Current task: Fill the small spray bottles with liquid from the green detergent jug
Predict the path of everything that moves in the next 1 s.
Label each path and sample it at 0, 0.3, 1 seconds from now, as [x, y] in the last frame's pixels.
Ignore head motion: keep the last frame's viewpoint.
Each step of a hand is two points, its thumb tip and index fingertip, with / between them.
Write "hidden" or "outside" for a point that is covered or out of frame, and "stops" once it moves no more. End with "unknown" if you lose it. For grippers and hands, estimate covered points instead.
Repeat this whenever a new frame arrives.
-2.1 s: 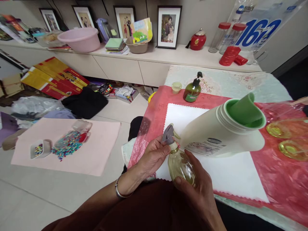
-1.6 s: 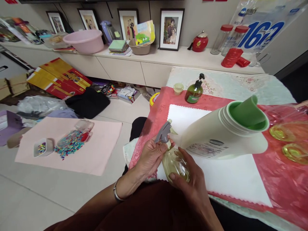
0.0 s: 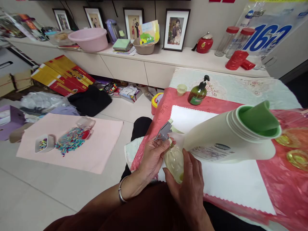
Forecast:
right hand: [169, 167]/[183, 150] [170, 165]/[182, 149] [177, 170]/[178, 150]

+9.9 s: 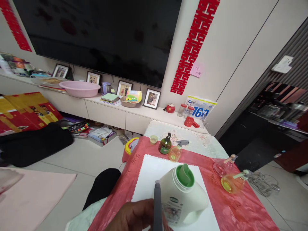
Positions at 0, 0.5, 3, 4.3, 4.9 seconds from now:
ribbed yellow spray bottle: hidden outside hidden [216, 178] [216, 177]
grey spray head with pale green trigger: hidden [159, 202] [151, 157] [153, 159] [153, 160]

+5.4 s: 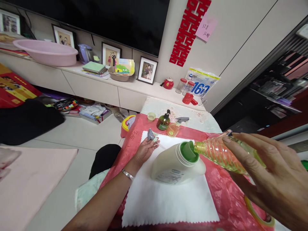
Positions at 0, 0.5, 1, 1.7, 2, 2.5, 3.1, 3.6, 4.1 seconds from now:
ribbed yellow spray bottle: [226, 154] [226, 152] [226, 152] [226, 150] [225, 149] [225, 148] [225, 145] [228, 153] hidden
grey spray head with pale green trigger: [152, 135] [152, 136] [152, 136] [152, 136] [152, 136] [152, 136] [152, 135] [152, 135] [125, 138]
left hand: [155, 141]/[153, 137] [155, 141]/[154, 137] [155, 142]/[154, 137] [155, 141]/[153, 137] [155, 141]/[153, 137] [155, 141]/[154, 137] [155, 141]/[154, 137] [155, 141]/[153, 137] [128, 143]/[128, 139]
right hand: [237, 161]/[228, 140] [239, 159]/[226, 140] [241, 159]/[227, 140] [246, 159]/[226, 141] [248, 160]/[224, 141] [249, 155]/[220, 138] [256, 150]/[218, 141] [240, 164]/[233, 140] unknown

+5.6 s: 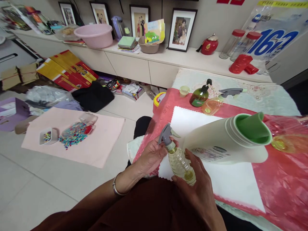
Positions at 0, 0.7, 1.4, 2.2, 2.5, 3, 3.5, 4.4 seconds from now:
ribbed yellow spray bottle: [182, 166] [182, 166] [181, 166] [180, 163] [178, 163] [178, 163] stops
grey spray head with pale green trigger: [167, 135] [170, 133] [170, 132] [170, 131] [172, 130] [172, 131] [172, 137] [166, 135]
left hand: [168, 149]/[174, 139] [172, 148]/[174, 137] [173, 145]/[173, 136] [173, 144]/[174, 136] [171, 142]/[173, 138] [172, 142]/[172, 137] [172, 142]/[173, 135] [175, 145]/[174, 139]
right hand: [178, 172]/[186, 151] [178, 173]/[187, 151] [176, 171]/[186, 150] [174, 171]/[184, 149] [174, 171]/[183, 148] [175, 171]/[182, 149] [174, 171]/[182, 148] [174, 173]/[178, 149]

